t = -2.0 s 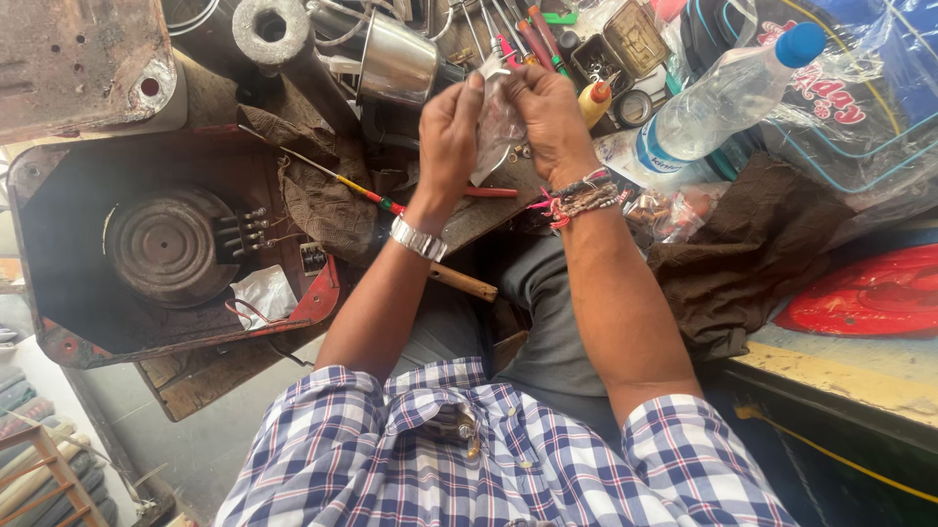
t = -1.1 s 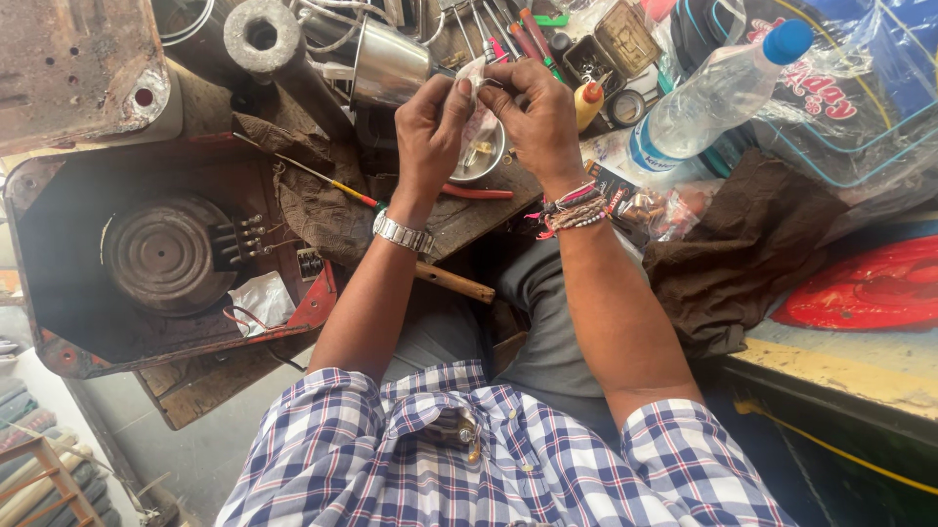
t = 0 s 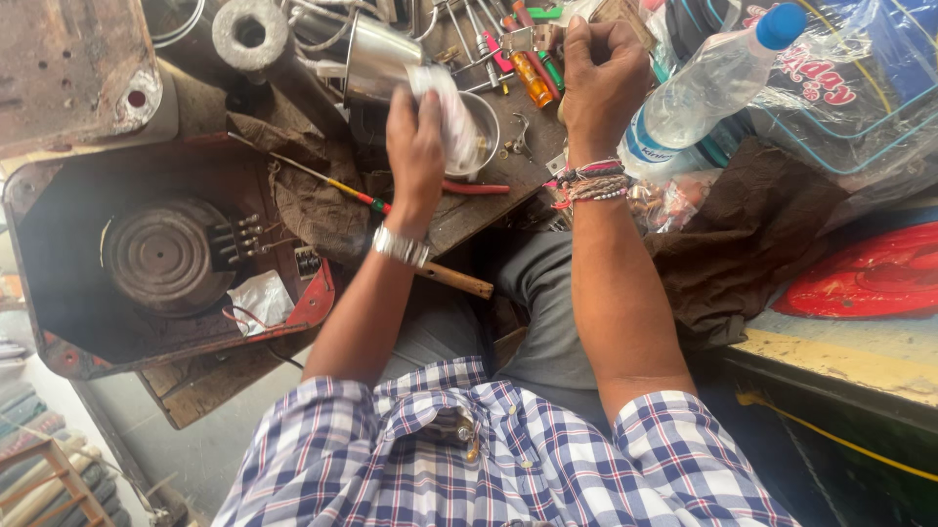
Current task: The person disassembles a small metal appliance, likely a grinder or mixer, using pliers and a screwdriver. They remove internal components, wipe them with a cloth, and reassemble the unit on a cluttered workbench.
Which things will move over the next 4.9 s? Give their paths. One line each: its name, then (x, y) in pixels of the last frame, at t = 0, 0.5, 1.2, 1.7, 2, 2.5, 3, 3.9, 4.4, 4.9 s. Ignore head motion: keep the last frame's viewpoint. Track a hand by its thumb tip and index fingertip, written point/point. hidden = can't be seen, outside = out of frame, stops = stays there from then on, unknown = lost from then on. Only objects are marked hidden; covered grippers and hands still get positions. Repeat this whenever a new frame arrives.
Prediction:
small plastic packet: (448, 117) hidden hidden hidden hidden hidden hidden outside stops
shiny metal contact strip: (575, 21) (505, 55) (479, 55) (510, 56) (507, 58) (502, 60) (498, 62) (497, 55) (493, 45) (492, 42)
left hand: (430, 89)/(439, 97) (477, 53)/(482, 52) (455, 50)/(457, 46) (498, 92)/(494, 80) (533, 120)/(529, 119) (538, 98)/(541, 93) (487, 53)/(492, 42) (482, 55)/(482, 48) stops
right hand: (577, 20)/(581, 46) (537, 44)/(542, 51) (511, 71)/(513, 60) (540, 46)/(542, 38) (559, 30)/(560, 36) (562, 35)/(564, 39) (513, 67)/(516, 54) (500, 78)/(508, 71) stops

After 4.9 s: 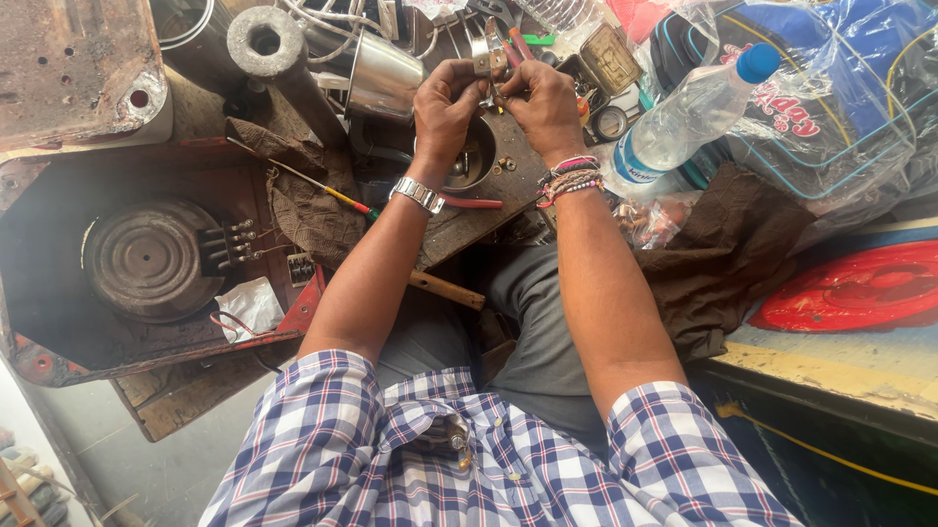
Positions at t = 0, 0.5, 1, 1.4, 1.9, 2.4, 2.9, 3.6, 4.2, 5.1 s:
shiny metal contact strip: (491, 63) (493, 65) (510, 78) (504, 79) (503, 95) (482, 104) (481, 110) (483, 105) (484, 93) (492, 93)
round brass disc part: (462, 162) (462, 162) (462, 162) (466, 162) (471, 161) (458, 88) (462, 89) (463, 86) (463, 83) (479, 99)
left hand: (483, 81)/(483, 70) (484, 81)/(482, 70) (484, 81)/(484, 60) (483, 150)/(481, 145) (470, 165)/(459, 152) (434, 81)/(438, 84) (446, 83)/(443, 84) (451, 83)/(446, 82) (464, 93)/(450, 60) (496, 119)/(480, 74)
right hand: (496, 94)/(504, 89) (498, 96)/(506, 90) (512, 83)/(525, 80) (503, 87)/(514, 81) (503, 93)/(517, 90) (489, 104)/(501, 92) (484, 126)/(494, 112) (490, 108)/(499, 97) (512, 88)/(514, 74) (508, 99)/(503, 78)

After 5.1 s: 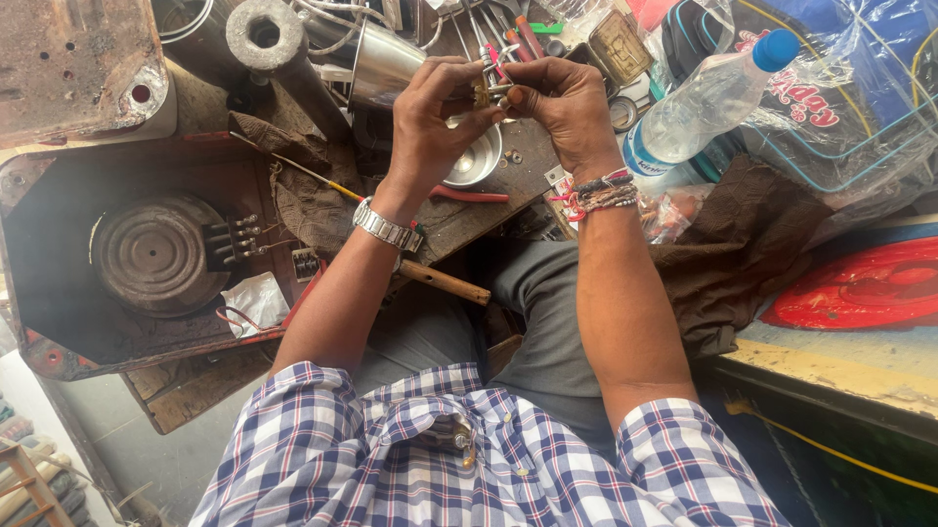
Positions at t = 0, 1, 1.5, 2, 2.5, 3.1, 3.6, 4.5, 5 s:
small brass nut: (517, 158) (513, 159) (527, 93) (496, 76) (502, 78) (496, 86) hidden hidden hidden
small brass nut: (510, 154) (510, 154) (510, 154) (510, 154) (510, 154) (510, 154) (511, 157) (508, 78) (499, 82)
left hand: (500, 112)/(483, 66) (470, 100)/(480, 80) (469, 95)/(481, 79) (471, 95)/(484, 80) (471, 95)/(484, 81) (471, 96)/(487, 84) (462, 93)/(477, 75) (466, 91)/(480, 74) (471, 92)/(482, 77)
right hand: (512, 91)/(507, 69) (515, 164)/(520, 151) (526, 97)/(529, 87) (503, 78)/(501, 67) (511, 80)/(511, 63) (501, 98)/(501, 77) (516, 161)/(509, 151) (516, 82)/(516, 65) (503, 88)/(500, 69)

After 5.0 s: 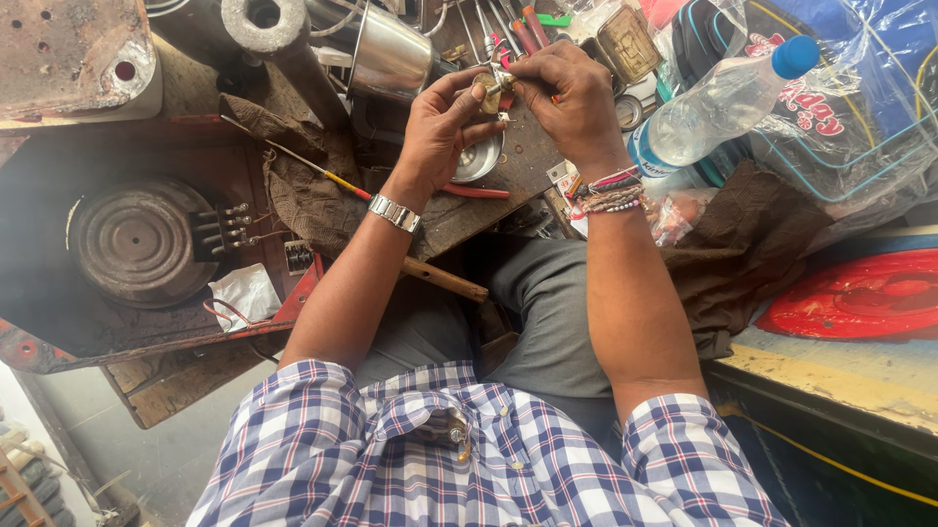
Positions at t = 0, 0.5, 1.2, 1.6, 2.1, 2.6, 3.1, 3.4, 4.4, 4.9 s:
right hand: (512, 85)/(509, 65) (517, 80)/(522, 59) (516, 67)/(532, 52) (514, 67)/(530, 57) (512, 71)/(523, 59) (511, 71)/(528, 58) (511, 72)/(522, 60) (514, 75)/(525, 63) (515, 67)/(529, 72) (505, 77)/(511, 65)

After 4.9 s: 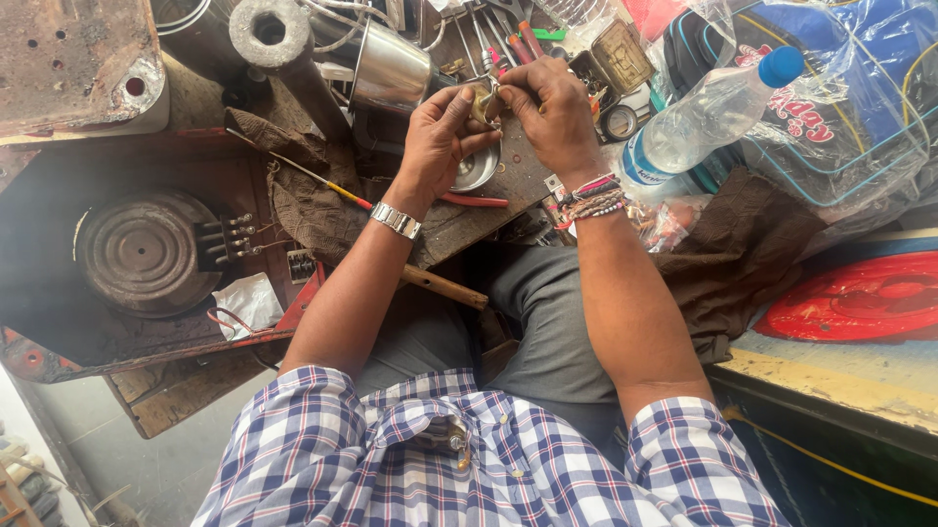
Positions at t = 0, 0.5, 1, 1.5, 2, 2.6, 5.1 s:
red-handled pliers: (462, 199) (462, 199) (462, 199) (462, 199) (462, 199) (462, 199) (424, 125)
shiny metal contact strip: (494, 105) (496, 104) (493, 106) (490, 112) (485, 118) (475, 121) hidden
round brass disc part: (481, 107) (483, 102) (480, 101) (483, 112) (480, 121) (470, 124) hidden
left hand: (464, 89)/(482, 92) (468, 95)/(485, 82) (466, 95)/(478, 80) (479, 105)/(484, 77) (478, 109)/(485, 90) (469, 112)/(476, 97) outside
right hand: (502, 89)/(508, 78) (504, 106)/(504, 79) (494, 103)/(503, 86) (493, 117)/(493, 99) (480, 119)/(496, 113) (478, 125)/(484, 111) (427, 150)/(415, 140)

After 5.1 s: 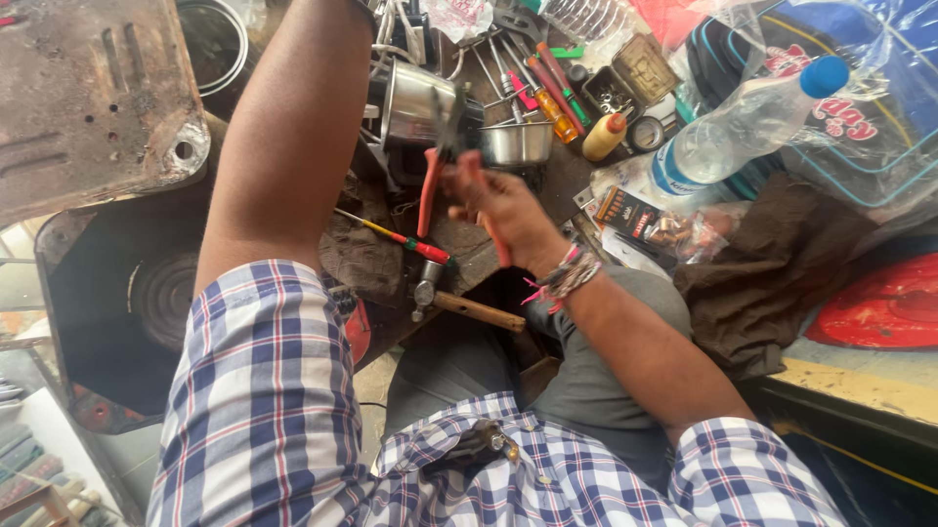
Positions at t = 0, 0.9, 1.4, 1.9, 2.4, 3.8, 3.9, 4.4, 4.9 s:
red-handled pliers: (454, 164) (508, 168) (483, 162) (491, 164) (486, 163) (518, 164) (516, 163) (509, 172) (527, 155)
left hand: outside (412, 95)/(432, 118) (410, 91)/(432, 103) (417, 91)/(436, 115) (414, 86)/(436, 108) (439, 90)/(466, 110) (441, 92)/(466, 114) (443, 114)/(453, 152) (440, 179)/(437, 179)
right hand: (458, 186)/(444, 176) (542, 215)/(529, 162) (510, 228)/(501, 174) (522, 214)/(500, 172) (509, 218)/(501, 177) (548, 194)/(578, 151) (547, 196)/(565, 154) (560, 189)/(551, 145) (554, 197)/(569, 146)

